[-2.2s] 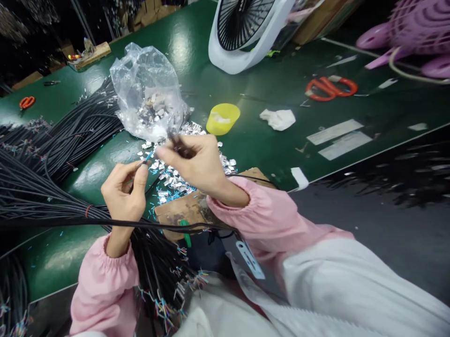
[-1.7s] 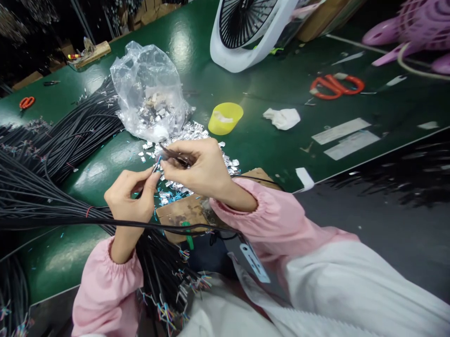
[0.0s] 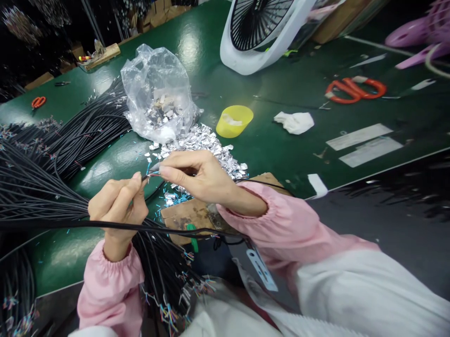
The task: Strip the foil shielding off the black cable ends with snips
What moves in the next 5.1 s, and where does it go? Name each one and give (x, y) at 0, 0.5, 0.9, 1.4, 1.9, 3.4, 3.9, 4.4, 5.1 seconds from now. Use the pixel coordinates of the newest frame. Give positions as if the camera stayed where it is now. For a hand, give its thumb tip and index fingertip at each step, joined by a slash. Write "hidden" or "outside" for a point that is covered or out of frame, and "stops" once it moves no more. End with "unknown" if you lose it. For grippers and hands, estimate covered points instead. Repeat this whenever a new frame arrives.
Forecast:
dark metal snips: (188, 171) (190, 169) (189, 172) (187, 170) (191, 162) (203, 180) (201, 155) (202, 165) (193, 160)
black cable with colored wire ends: (143, 179) (143, 177) (142, 174) (147, 176) (154, 183) (154, 179) (155, 179) (151, 176) (155, 179)
left hand: (141, 179)/(146, 185) (142, 179)/(147, 179) (140, 169)/(148, 194) (153, 169)/(153, 192) (168, 182)/(162, 191) (164, 179)/(155, 188) (163, 179)/(158, 189) (159, 175)/(153, 184) (155, 177)/(163, 185)
right hand: (157, 172)/(152, 181) (158, 170)/(152, 176) (159, 170)/(152, 171) (157, 172)/(164, 174) (160, 174)/(173, 186) (163, 182)/(165, 182) (164, 165)/(165, 166) (170, 165)/(167, 165) (165, 165)/(163, 169)

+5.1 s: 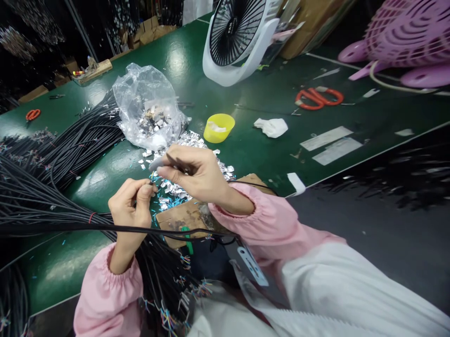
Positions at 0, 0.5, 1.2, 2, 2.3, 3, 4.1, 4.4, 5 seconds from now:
dark metal snips: (181, 166) (184, 174) (183, 174) (184, 174) (184, 175) (178, 171) (172, 168) (178, 174) (180, 179)
black cable with colored wire ends: (148, 184) (149, 183) (149, 188) (149, 189) (148, 187) (149, 186) (135, 183) (134, 188) (136, 190)
left hand: (148, 183)/(156, 190) (149, 183)/(157, 194) (152, 186)/(156, 193) (149, 183)/(154, 202) (150, 183)/(154, 201) (149, 183)/(155, 199) (135, 183)/(140, 187) (138, 185)/(135, 193) (140, 185)/(137, 194)
right hand: (156, 171)/(155, 175) (160, 177)/(160, 181) (160, 177)/(160, 181) (158, 179)/(147, 166) (156, 179)/(147, 168) (156, 175)/(149, 168) (154, 173)/(143, 163) (155, 175)/(144, 172) (152, 182)/(144, 184)

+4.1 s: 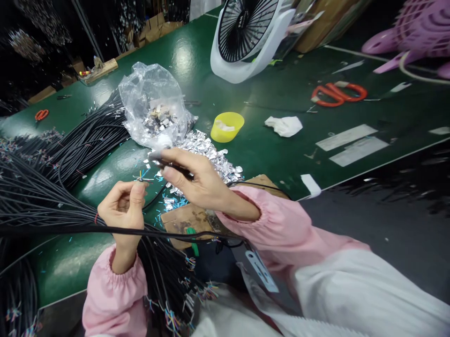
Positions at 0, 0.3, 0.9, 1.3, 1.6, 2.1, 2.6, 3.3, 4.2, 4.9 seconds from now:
dark metal snips: (177, 168) (183, 175) (185, 180) (185, 178) (184, 180) (184, 178) (185, 191) (183, 181) (189, 185) (207, 146)
black cable with colored wire ends: (139, 183) (139, 189) (141, 190) (143, 187) (142, 185) (147, 187) (148, 187) (152, 189) (157, 189) (153, 187)
left hand: (140, 183)/(145, 187) (143, 185)/(139, 193) (145, 185)/(142, 195) (144, 186)/(143, 190) (139, 178)/(147, 201) (146, 182)/(153, 197) (148, 186)/(151, 188) (152, 186)/(157, 192) (158, 185)/(163, 202) (149, 184)/(156, 204)
right hand: (159, 173)/(147, 163) (160, 175)/(149, 172) (157, 183)/(148, 184) (156, 180)/(150, 181) (157, 180)/(150, 178) (156, 182)/(159, 182) (158, 192)/(158, 192) (159, 184)/(161, 185) (164, 180)/(171, 189) (174, 149)/(177, 160)

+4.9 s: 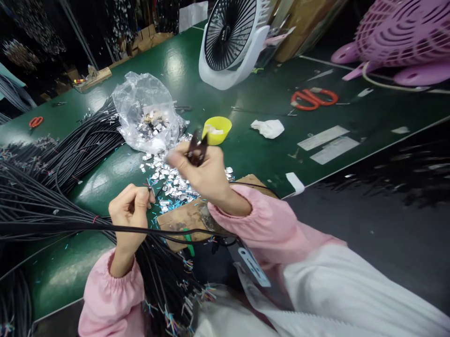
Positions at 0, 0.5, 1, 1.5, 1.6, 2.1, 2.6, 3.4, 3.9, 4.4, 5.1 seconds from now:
dark metal snips: (197, 150) (178, 180) (175, 164) (176, 168) (180, 166) (181, 144) (165, 164) (161, 163) hidden hidden (175, 164)
black cable with colored wire ends: (148, 190) (149, 189) (151, 190) (150, 190) (152, 190) (166, 210) hidden hidden hidden hidden hidden
black cable with colored wire ends: hidden hidden hidden hidden hidden hidden hidden (150, 302) (126, 224) (130, 172) (147, 173)
left hand: (144, 187)/(152, 206) (146, 186)/(154, 204) (149, 186)/(154, 208) (150, 187)/(154, 209) (152, 186)/(155, 206) (183, 207)/(185, 207) (155, 266)/(162, 271) (161, 307)/(170, 302) (129, 213)/(127, 211) (132, 161)/(130, 169) (155, 183)/(142, 161)
right hand: (166, 153)/(170, 163) (159, 183)/(155, 184) (157, 184)/(156, 186) (155, 188)/(156, 187) (157, 186)/(157, 187) (166, 142)/(171, 166) (149, 172)/(170, 174) (149, 166)/(157, 175) (133, 245)/(128, 250) (156, 260)/(152, 268) (153, 167)/(152, 170)

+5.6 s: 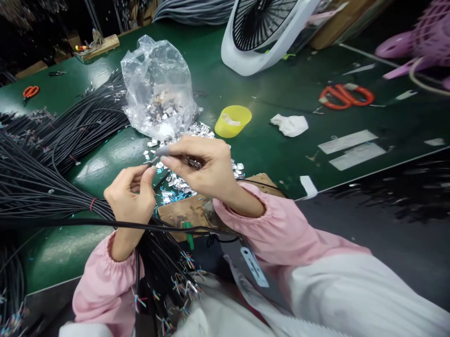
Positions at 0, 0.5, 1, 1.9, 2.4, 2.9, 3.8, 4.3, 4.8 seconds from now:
dark metal snips: (190, 162) (180, 164) (183, 166) (190, 159) (198, 168) (198, 170) (181, 163) (182, 159) (181, 158)
black cable with colored wire ends: (149, 165) (141, 168) (144, 168) (156, 178) (157, 183) (159, 175) (153, 174) (156, 176) (153, 175)
left hand: (152, 168)/(153, 170) (148, 168)/(144, 174) (151, 168)/(147, 175) (162, 172)/(157, 197) (171, 178)/(150, 204) (168, 172)/(164, 184) (158, 173)/(158, 177) (165, 177)/(167, 185) (154, 172)/(160, 181)
right hand: (162, 160)/(157, 162) (158, 164)/(150, 164) (158, 165)/(152, 168) (163, 163)/(153, 159) (165, 172)/(161, 177) (175, 167)/(172, 176) (161, 166)/(160, 169) (159, 166)/(173, 173) (158, 165)/(161, 168)

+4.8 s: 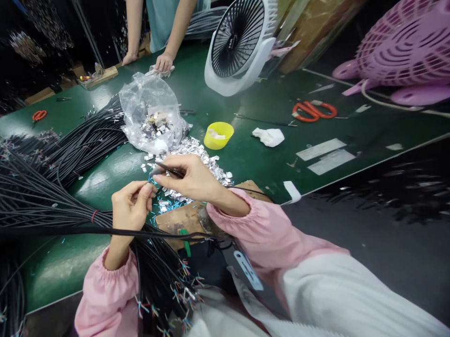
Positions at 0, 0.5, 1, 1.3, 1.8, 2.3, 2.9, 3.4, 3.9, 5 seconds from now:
dark metal snips: (172, 170) (172, 177) (169, 171) (173, 166) (172, 163) (169, 167) (168, 173) (166, 176) (170, 183) (174, 179)
black cable with colored wire ends: (149, 186) (150, 188) (151, 189) (156, 192) (149, 192) (148, 194) (147, 195) (145, 195) (153, 199) (157, 198)
left hand: (150, 184)/(156, 191) (155, 187)/(154, 192) (160, 188)/(157, 198) (165, 192)/(155, 204) (153, 190)/(150, 200) (153, 190)/(151, 201) (152, 191)/(149, 203) (153, 192)/(149, 203) (162, 196)/(153, 208) (161, 196)/(158, 207)
right hand: (153, 177)/(156, 179) (156, 179)/(157, 184) (160, 184)/(162, 185) (160, 183)/(161, 185) (147, 177)/(166, 180) (146, 182)/(164, 186) (143, 185)/(162, 187) (143, 183)/(169, 188) (145, 198)/(168, 197) (159, 191)/(175, 196)

